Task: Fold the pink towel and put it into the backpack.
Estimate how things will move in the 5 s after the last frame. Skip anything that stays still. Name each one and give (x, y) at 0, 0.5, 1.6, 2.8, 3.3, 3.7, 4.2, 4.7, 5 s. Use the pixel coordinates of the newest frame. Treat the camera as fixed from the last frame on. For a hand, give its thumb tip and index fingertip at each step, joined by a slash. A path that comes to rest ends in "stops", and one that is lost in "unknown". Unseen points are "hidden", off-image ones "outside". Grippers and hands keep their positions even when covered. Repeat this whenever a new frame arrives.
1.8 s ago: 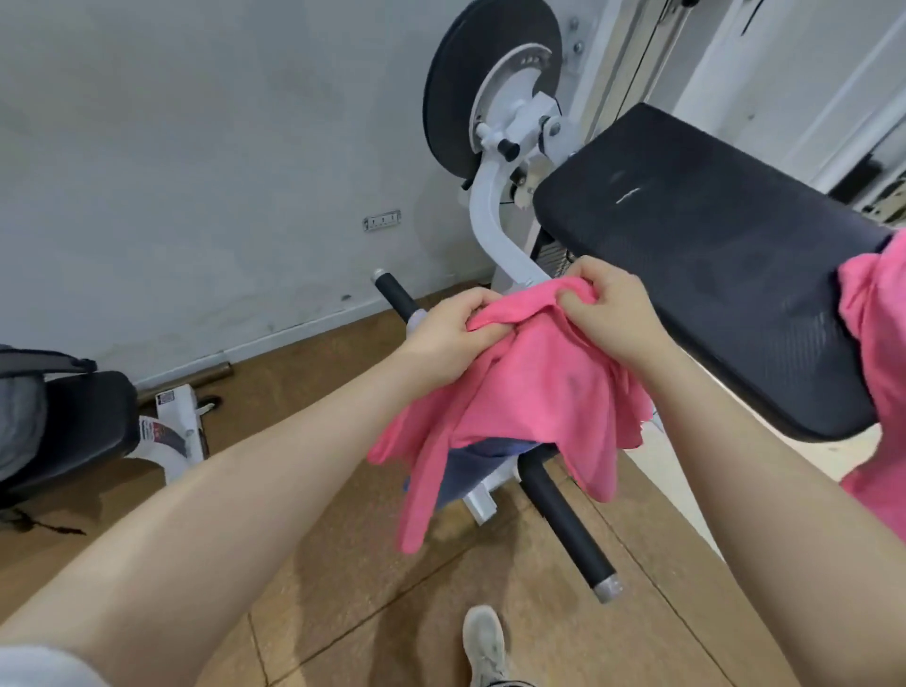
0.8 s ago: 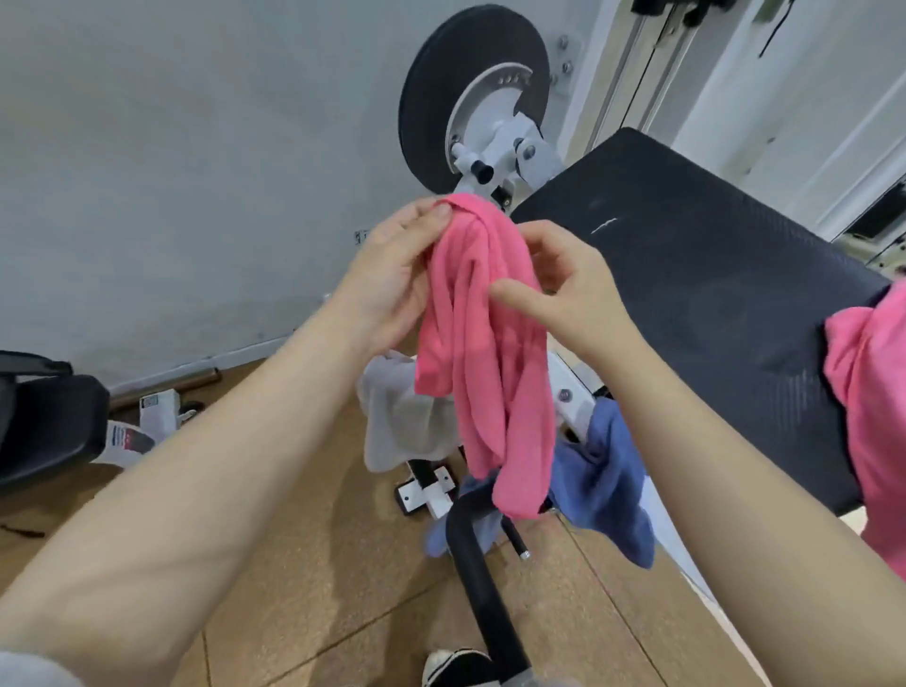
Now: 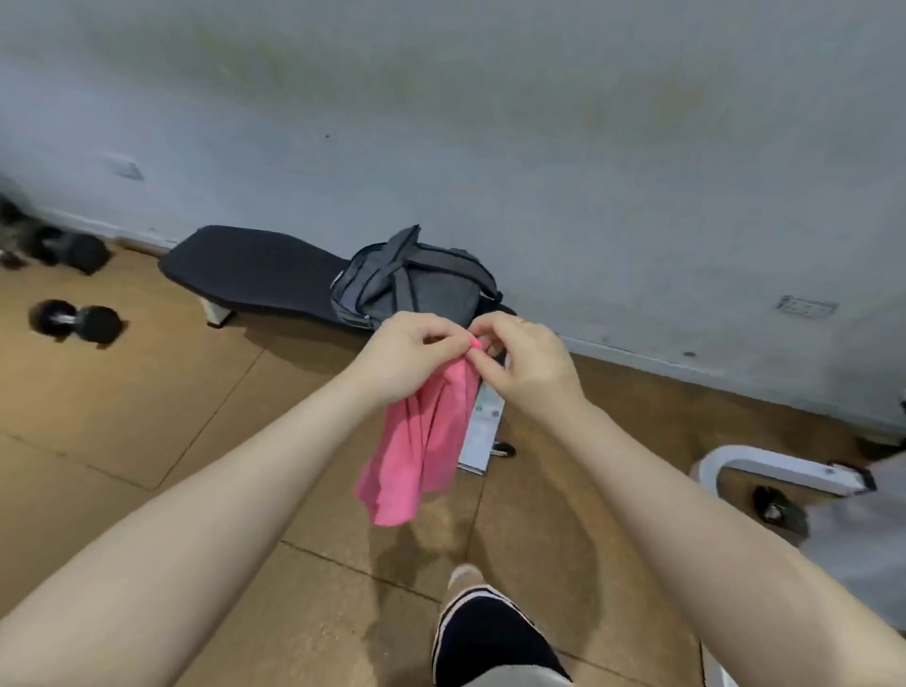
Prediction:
pink towel: (422, 432) (221, 274) (166, 208) (250, 244) (220, 221) (183, 224) (216, 237) (230, 248) (240, 243)
left hand: (468, 339)/(483, 343) (216, 221)/(213, 213) (129, 186)/(131, 193) (197, 253)/(208, 248) (184, 236)/(182, 243) (158, 227)/(158, 227) (195, 237)/(203, 245) (287, 262)/(292, 265) (301, 264)/(295, 264)
right hand: (469, 348)/(468, 336) (250, 217)/(240, 222) (220, 212)/(225, 222) (215, 253)/(230, 258) (215, 226)/(215, 223) (191, 209)/(191, 205) (257, 236)/(258, 239) (304, 247)/(301, 249) (319, 239)/(315, 239)

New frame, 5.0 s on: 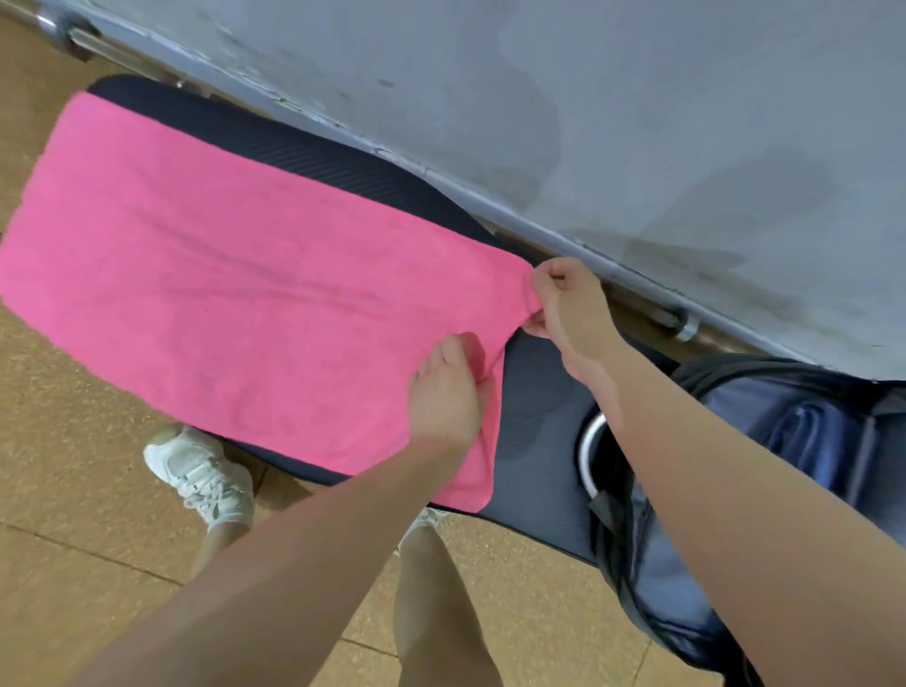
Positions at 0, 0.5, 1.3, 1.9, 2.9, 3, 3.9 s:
pink towel: (276, 297) (321, 314) (221, 328) (44, 265) (296, 367) (336, 370) (371, 367)
left hand: (481, 368)/(457, 348) (575, 460)/(587, 422) (45, 273)/(19, 251) outside (332, 467)/(331, 479) (387, 498)/(378, 495) (336, 221)/(370, 191)
right hand: (539, 273)/(531, 279) (622, 322)/(628, 321) (146, 165)/(154, 143) (64, 35)/(57, 30) (482, 302)/(479, 324) (510, 310)/(513, 344) (533, 345)/(535, 340)

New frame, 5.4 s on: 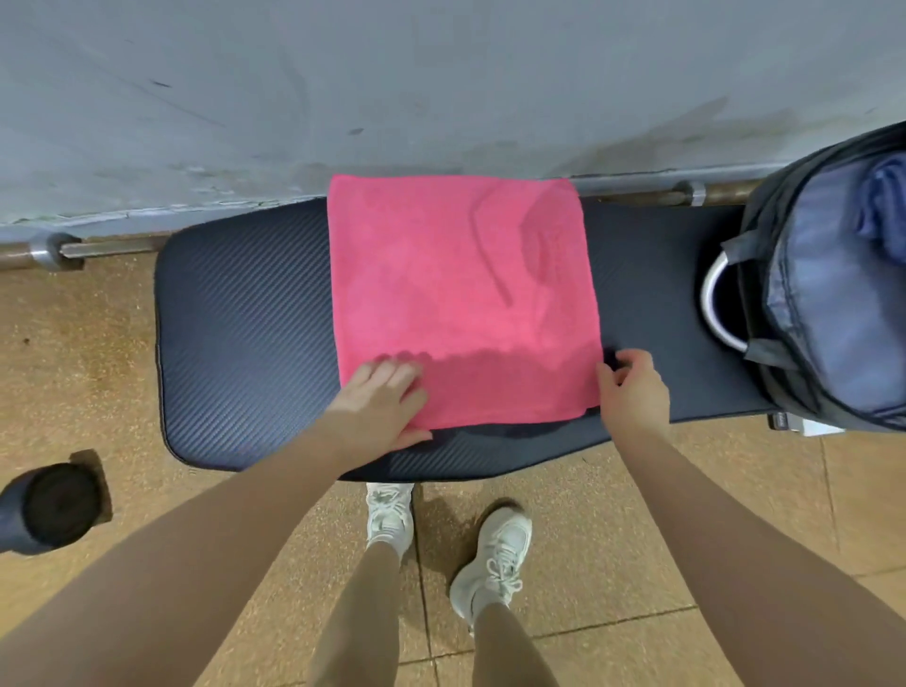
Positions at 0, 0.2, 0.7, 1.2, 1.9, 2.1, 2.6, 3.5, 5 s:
pink towel: (463, 300) (463, 301) (468, 315) (469, 326) (459, 322) (453, 328) (457, 327) (467, 344) (461, 292)
left hand: (423, 435)/(407, 401) (404, 432)/(395, 414) (351, 423)/(357, 416) (395, 442)/(350, 444) (404, 352)/(370, 315) (427, 286)/(418, 235) (391, 255)/(357, 198) (348, 522)/(359, 490) (404, 260)/(400, 228)
right hand: (604, 362)/(619, 353) (588, 372)/(587, 380) (579, 388)/(576, 385) (599, 404)/(608, 387) (526, 366)/(546, 309) (442, 286)/(449, 241) (510, 249)/(530, 203) (612, 476)/(577, 440) (486, 260)/(502, 226)

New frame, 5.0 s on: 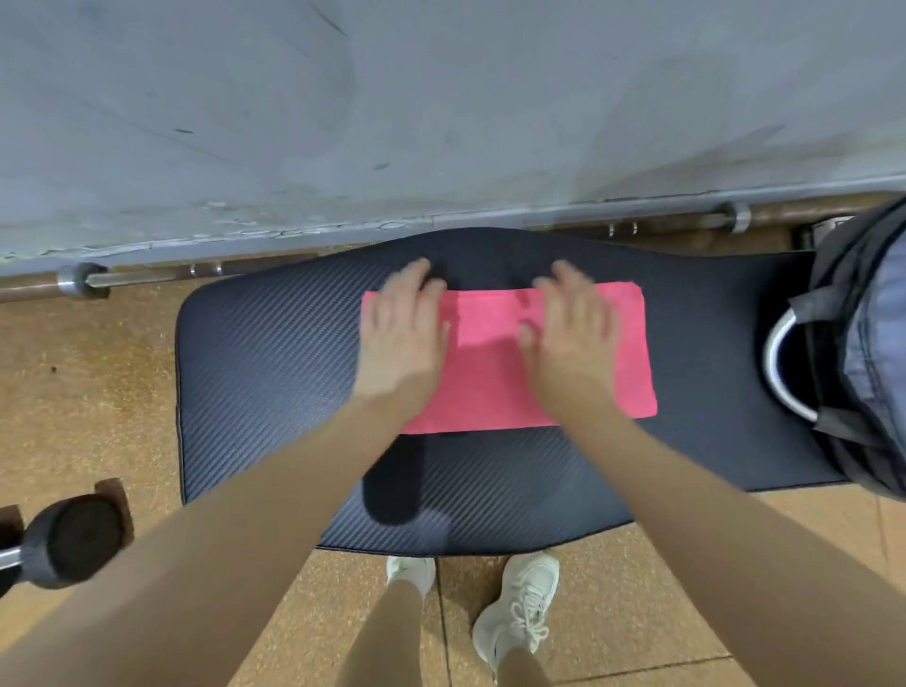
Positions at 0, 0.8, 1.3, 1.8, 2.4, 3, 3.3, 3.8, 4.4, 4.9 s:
pink towel: (498, 357) (508, 360) (466, 359) (453, 360) (509, 350) (518, 359) (521, 350) (549, 394) (878, 500) outside
gray backpack: (861, 347) (861, 347) (861, 347) (861, 347) (861, 347) (861, 347) (861, 347) (861, 347) (861, 347) outside
left hand: (437, 324)/(432, 287) (540, 400)/(521, 313) (524, 404)/(507, 342) (389, 362)/(343, 337) (522, 355)/(508, 306) (535, 416)/(525, 306) (550, 426)/(532, 286) (534, 440)/(545, 296) outside outside
right hand: (526, 324)/(543, 283) (623, 363)/(634, 364) (530, 366)/(537, 305) (512, 370)/(512, 314) (529, 327)/(499, 328) (545, 327)/(576, 313) (537, 402)/(561, 369) (594, 373)/(578, 371) outside outside

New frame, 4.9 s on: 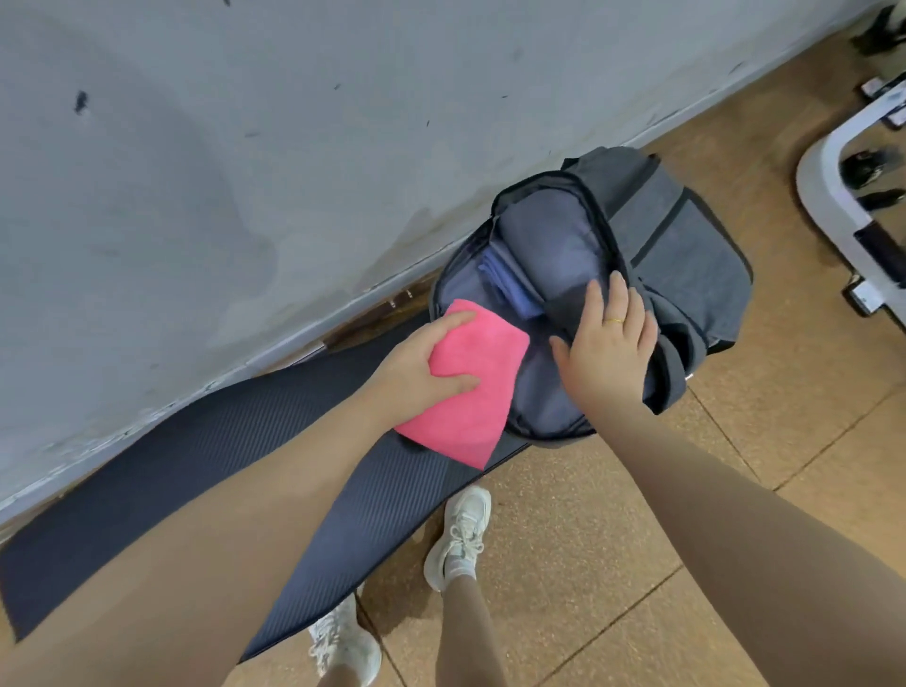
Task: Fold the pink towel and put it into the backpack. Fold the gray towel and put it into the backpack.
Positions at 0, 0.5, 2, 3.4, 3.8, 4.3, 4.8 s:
pink towel: (470, 385) (535, 371) (548, 336) stops
gray backpack: (595, 283) (599, 287) (589, 293) (575, 253) stops
left hand: (476, 379)/(471, 309) (546, 368)/(558, 306) (435, 410)/(465, 369) outside outside outside outside
right hand: (556, 335)/(594, 285) (612, 312)/(619, 268) (567, 366)/(581, 311) outside outside outside outside

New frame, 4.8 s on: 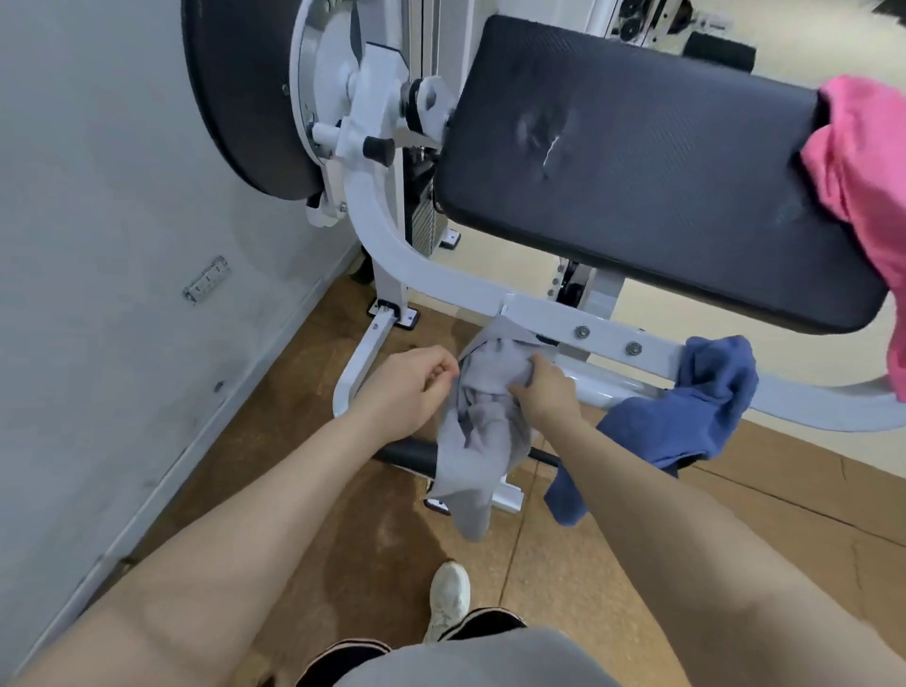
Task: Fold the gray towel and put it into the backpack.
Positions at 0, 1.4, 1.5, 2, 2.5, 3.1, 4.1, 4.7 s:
gray towel: (481, 418) outside outside outside hidden hidden hidden hidden
left hand: (448, 374)/(456, 375) outside outside unknown
right hand: (519, 383)/(527, 366) outside outside unknown

